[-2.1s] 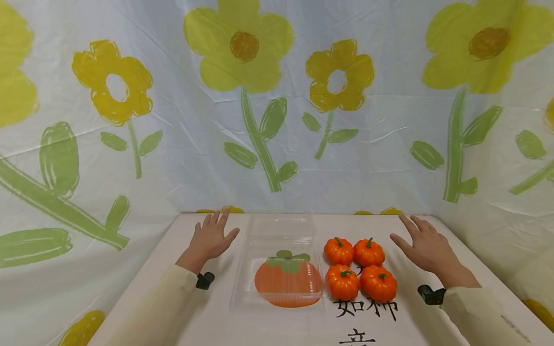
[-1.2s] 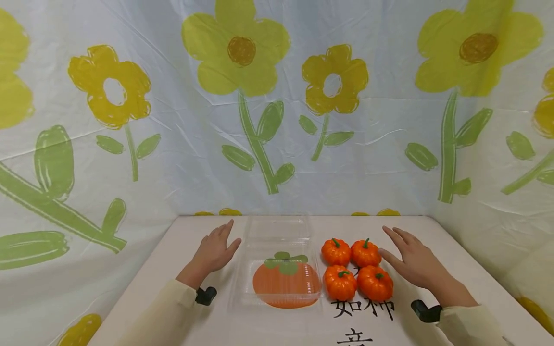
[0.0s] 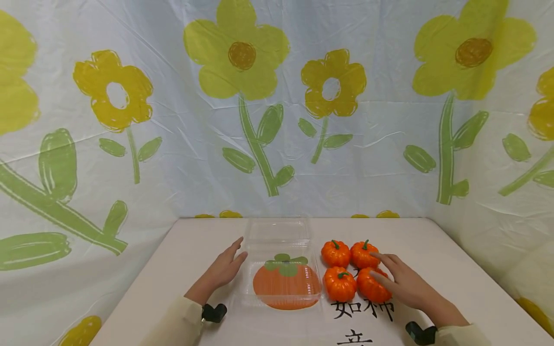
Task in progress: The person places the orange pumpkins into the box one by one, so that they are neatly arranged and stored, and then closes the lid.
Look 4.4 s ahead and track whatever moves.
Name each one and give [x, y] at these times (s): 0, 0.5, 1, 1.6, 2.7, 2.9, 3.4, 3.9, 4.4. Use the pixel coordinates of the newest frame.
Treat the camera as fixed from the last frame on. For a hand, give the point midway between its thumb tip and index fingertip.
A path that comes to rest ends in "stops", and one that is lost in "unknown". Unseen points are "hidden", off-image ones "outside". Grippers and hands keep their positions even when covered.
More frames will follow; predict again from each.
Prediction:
small orange pumpkin: [372, 285] [372, 285] [372, 285] [371, 282] [361, 261] [354, 259] [335, 253] [320, 253] [305, 256]
right hand: [372, 266] [369, 273] [367, 284] [368, 282] [354, 260] [348, 258] [330, 254] [316, 255] [300, 257]

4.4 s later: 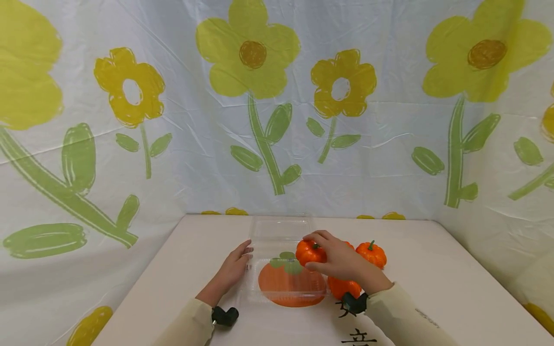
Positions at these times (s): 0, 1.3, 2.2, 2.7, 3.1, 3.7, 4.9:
small orange pumpkin: [311, 254] [280, 268] [269, 275] [265, 277] stops
right hand: [306, 255] [274, 270] [262, 277] [259, 278] [257, 279] [266, 276] [305, 266]

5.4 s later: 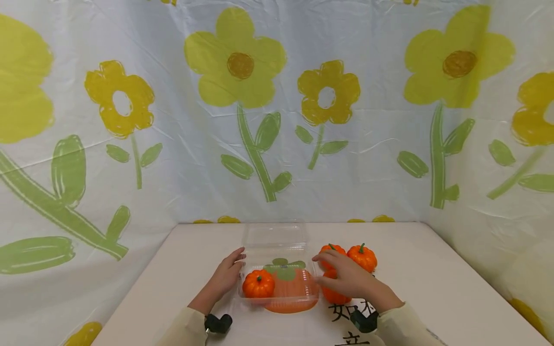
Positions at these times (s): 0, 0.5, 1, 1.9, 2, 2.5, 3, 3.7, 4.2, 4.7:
small orange pumpkin: [336, 290] [336, 290] [334, 288] [334, 288] [334, 288] [337, 282] [339, 279] [338, 274] [331, 271] [325, 268]
right hand: [314, 272] [326, 283] [327, 289] [327, 292] [327, 292] [332, 286] [335, 281] [333, 276] [326, 272] [320, 270]

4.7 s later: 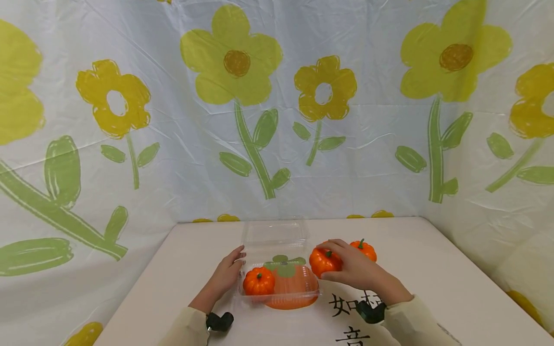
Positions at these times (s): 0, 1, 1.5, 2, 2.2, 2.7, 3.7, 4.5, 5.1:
small orange pumpkin: [325, 262] [312, 264] [303, 267] [297, 272] [295, 274] [295, 276] [294, 280] stops
right hand: [320, 265] [306, 267] [298, 270] [291, 275] [291, 276] [289, 277] [290, 281] [289, 282] [293, 272]

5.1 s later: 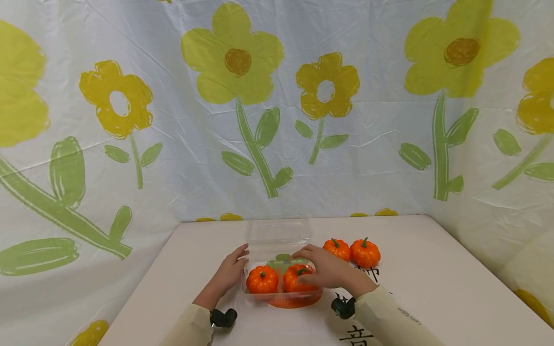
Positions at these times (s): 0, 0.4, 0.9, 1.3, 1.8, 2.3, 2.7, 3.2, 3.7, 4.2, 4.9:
right hand: [296, 271] [304, 261] [317, 250] [326, 247] [339, 245] [350, 242] [356, 243] [362, 245] [365, 248] [366, 252] [369, 252]

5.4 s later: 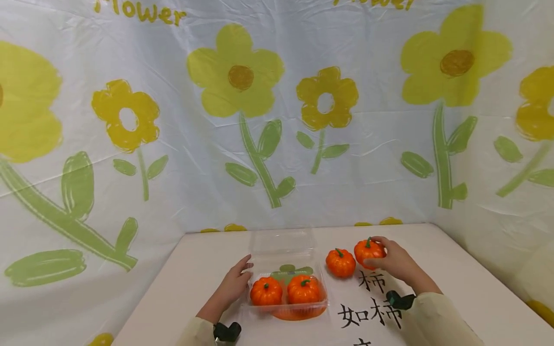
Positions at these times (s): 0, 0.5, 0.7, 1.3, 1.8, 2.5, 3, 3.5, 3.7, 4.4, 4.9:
small orange pumpkin: [370, 253] [362, 247] [359, 245] [346, 243] [335, 244] [321, 248] [308, 250] [297, 251] [293, 253] [284, 256] [279, 258]
right hand: [370, 252] [363, 247] [360, 246] [348, 239] [337, 239] [322, 243] [308, 245] [297, 247] [294, 250] [282, 254] [276, 257]

